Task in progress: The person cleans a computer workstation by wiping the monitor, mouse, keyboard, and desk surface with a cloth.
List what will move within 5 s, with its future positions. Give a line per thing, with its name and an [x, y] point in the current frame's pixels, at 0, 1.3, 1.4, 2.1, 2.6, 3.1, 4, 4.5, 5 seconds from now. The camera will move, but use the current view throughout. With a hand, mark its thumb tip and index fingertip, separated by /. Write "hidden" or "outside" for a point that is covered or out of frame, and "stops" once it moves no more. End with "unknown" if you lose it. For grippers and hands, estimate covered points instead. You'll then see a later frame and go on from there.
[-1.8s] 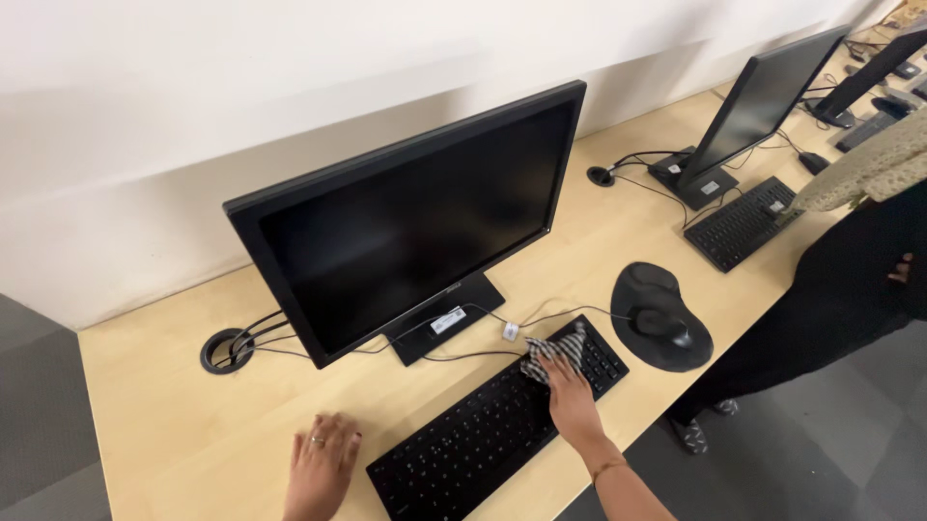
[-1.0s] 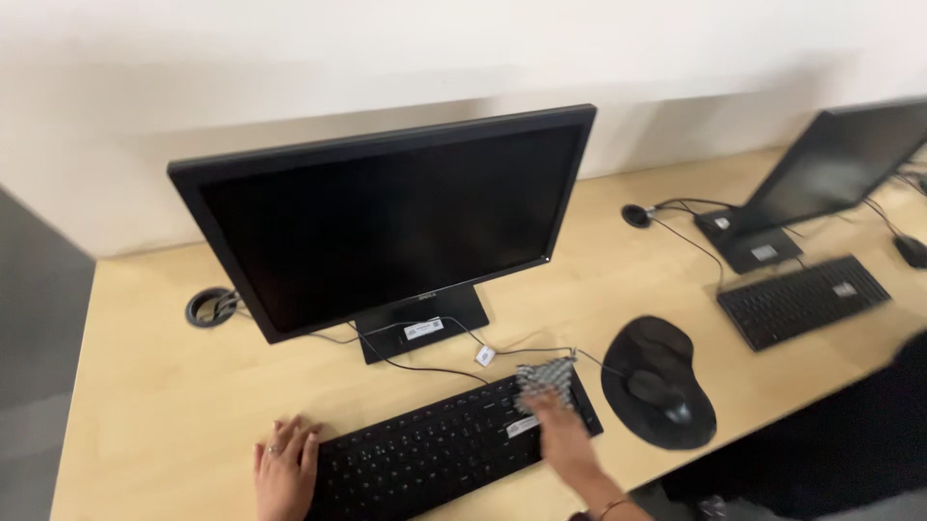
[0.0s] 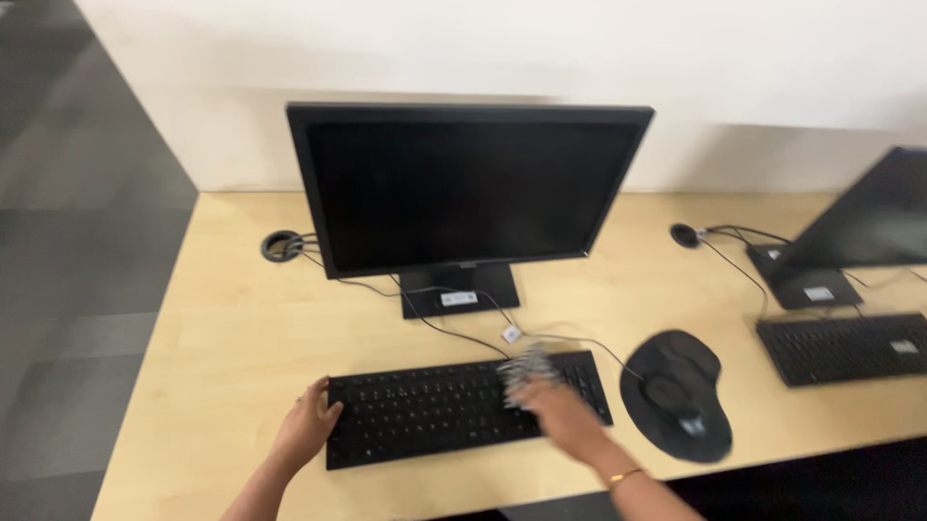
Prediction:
black and white checkered cloth: [526, 372] [606, 232] [601, 237] [563, 275] [532, 308] hidden hidden [572, 280] [557, 286]
left hand: [339, 404]/[323, 377] [461, 333]/[444, 311] [473, 333]/[457, 311] [498, 323]/[494, 302] [499, 322]/[494, 303] [501, 318]/[494, 301] [503, 316]/[492, 299] [500, 318]/[489, 301] [478, 350]/[457, 337]
right hand: [546, 411]/[515, 393] [619, 233]/[618, 233] [575, 237]/[574, 237] [515, 270]/[512, 255] [532, 324]/[521, 298] [506, 247]/[503, 232] [544, 240]/[543, 221] [582, 305]/[572, 291] [566, 284]/[563, 277]

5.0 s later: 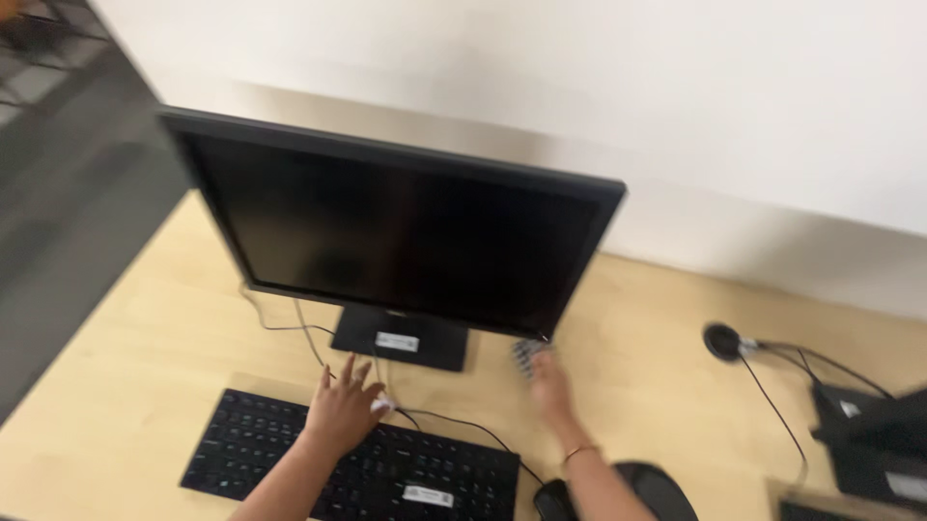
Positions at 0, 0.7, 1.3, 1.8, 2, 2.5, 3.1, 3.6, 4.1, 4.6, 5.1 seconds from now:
black and white checkered cloth: [530, 356] [357, 344] [493, 350] [567, 336] [560, 345] [564, 343] [300, 233] [550, 294] [544, 388] [577, 371] [487, 456]
black monitor: [394, 232] [394, 232] [394, 232] [372, 239] [381, 242] [376, 245] [371, 260] [344, 258] [347, 253] [379, 234] [379, 234]
left hand: [388, 410]/[377, 387] [266, 403]/[269, 380] [270, 294]/[257, 285] [233, 250]/[267, 256] [235, 248]/[270, 267] [227, 254]/[264, 285] [196, 159]/[242, 170] [146, 141]/[206, 150] [166, 213]/[194, 210] [281, 353]/[264, 342] [261, 401]/[240, 375]
right hand: [540, 357]/[542, 347] [350, 344]/[361, 323] [480, 352]/[494, 347] [594, 306]/[578, 295] [596, 311]/[578, 308] [605, 318]/[590, 310] [281, 262]/[291, 242] [558, 347]/[561, 302] [573, 444]/[598, 420] [580, 399]/[575, 373] [500, 494]/[488, 447]

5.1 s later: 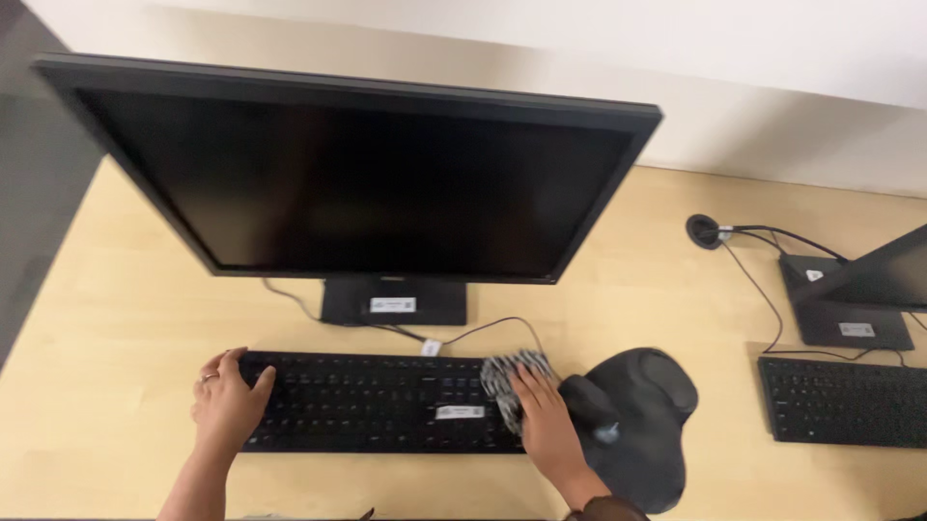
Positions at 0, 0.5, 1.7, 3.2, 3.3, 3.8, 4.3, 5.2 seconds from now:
black and white checkered cloth: [514, 382] [400, 393] [310, 393] [10, 461] [16, 462] [191, 279] [146, 261] [133, 176]
left hand: [273, 370]/[242, 349] [238, 365]/[237, 366] [239, 398]/[238, 383] [28, 380]/[88, 383] [55, 377]/[106, 383] [54, 340]/[60, 348] [43, 328]/[56, 334] [43, 328]/[61, 331]
right hand: [530, 412]/[513, 373] [422, 411]/[398, 382] [348, 411]/[318, 392] [70, 486]/[17, 484] [76, 475]/[23, 476] [185, 323]/[195, 279] [151, 291]/[134, 245] [128, 199]/[130, 168]

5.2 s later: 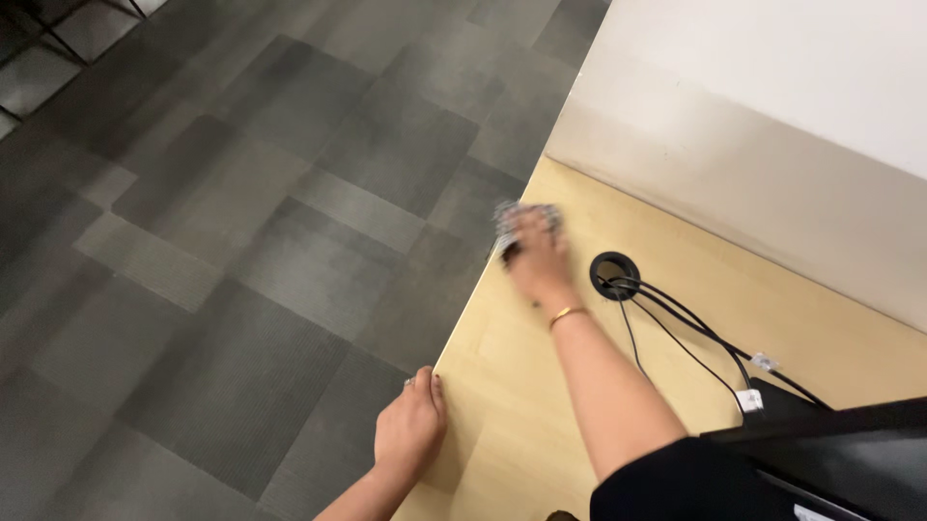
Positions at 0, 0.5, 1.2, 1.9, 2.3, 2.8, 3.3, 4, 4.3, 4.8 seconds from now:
black and white checkered cloth: [524, 227] [510, 233] [500, 265] outside outside outside outside outside outside outside
black keyboard: [675, 519] [675, 519] [675, 519] [675, 519] [591, 488] outside [663, 487] [700, 492] [688, 492] [686, 495]
left hand: [436, 375]/[428, 372] [434, 375]/[427, 376] [436, 370]/[430, 371] [502, 454]/[490, 418] [539, 464]/[509, 441] outside outside/[643, 504] outside outside outside
right hand: [509, 248]/[517, 215] [493, 260]/[499, 218] [486, 290]/[502, 247] outside outside outside outside outside outside outside

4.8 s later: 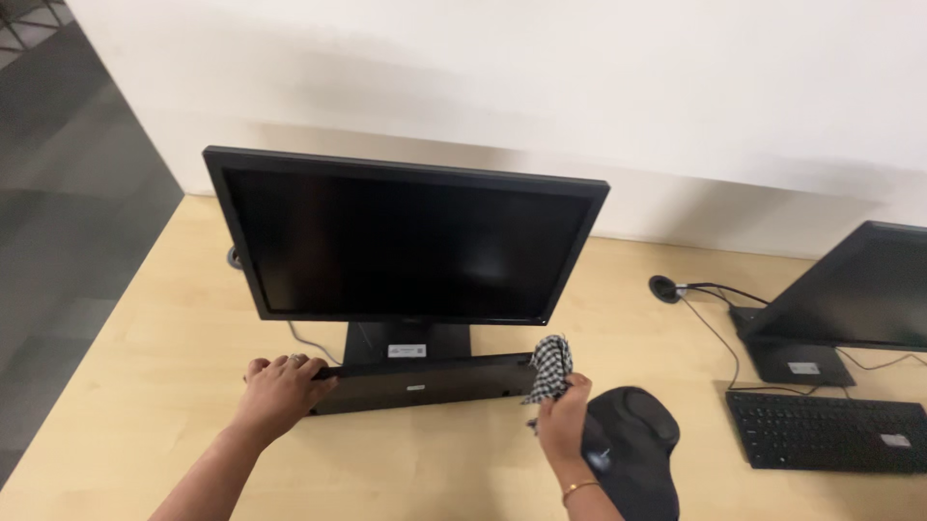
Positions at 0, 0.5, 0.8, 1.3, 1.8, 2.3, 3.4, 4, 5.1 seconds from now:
black and white checkered cloth: [549, 369] [353, 396] [400, 410] [509, 426] [547, 371] [400, 360] [520, 396] [535, 346] [366, 434]
left hand: [331, 382]/[318, 368] [325, 380]/[330, 366] [332, 388]/[325, 367] [334, 393]/[322, 370] [323, 405]/[317, 373] [328, 399]/[323, 374] [328, 396]/[323, 374] [329, 399]/[323, 377] [323, 384]/[327, 372]
right hand: [550, 397]/[567, 375] [366, 421]/[356, 404] [415, 428]/[407, 420] [517, 438]/[518, 417] [560, 374]/[573, 358] [406, 394]/[388, 384] [522, 407]/[514, 389] [545, 359]/[553, 343] [381, 439]/[367, 421]

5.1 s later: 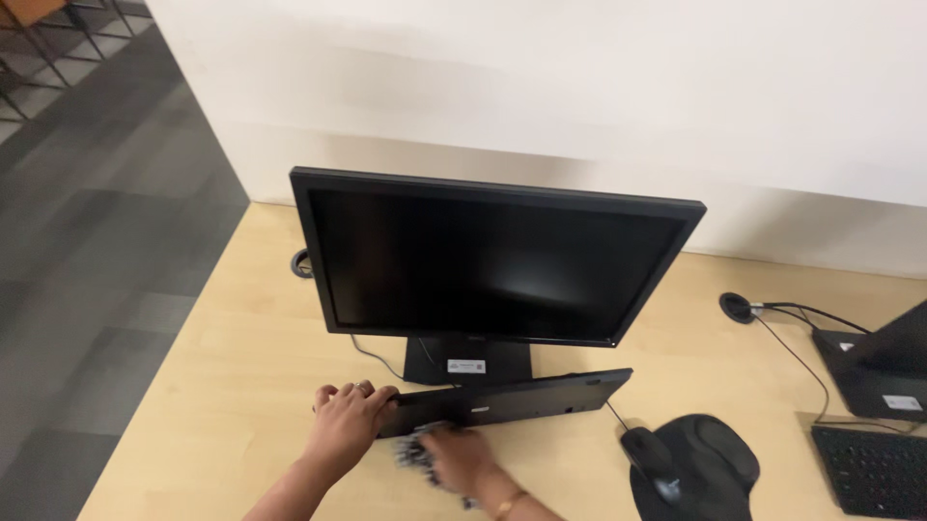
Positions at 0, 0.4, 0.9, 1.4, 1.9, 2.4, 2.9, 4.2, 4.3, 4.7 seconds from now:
black and white checkered cloth: [424, 453] [575, 434] [557, 449] [605, 386] [595, 476] [584, 455] [419, 460] [417, 448] [444, 450] [523, 461]
black keyboard: [485, 404] [484, 405] [482, 406] [476, 422] [450, 451] [452, 469] [465, 455] stops
left hand: [390, 403]/[393, 390] [393, 404]/[390, 392] [393, 403]/[390, 391] [372, 432]/[383, 409] [341, 479]/[374, 441] [336, 515]/[366, 441] [338, 492]/[312, 440] [323, 444]/[325, 419] [322, 441]/[322, 417] [324, 458]/[321, 436]
right hand: [440, 460]/[425, 439] [583, 442]/[588, 416] [572, 438]/[575, 431] [622, 407]/[615, 386] [615, 507]/[604, 484] [604, 487]/[610, 440] [436, 492]/[419, 439] [435, 470]/[405, 438] [467, 463]/[436, 434] [551, 478]/[531, 441]

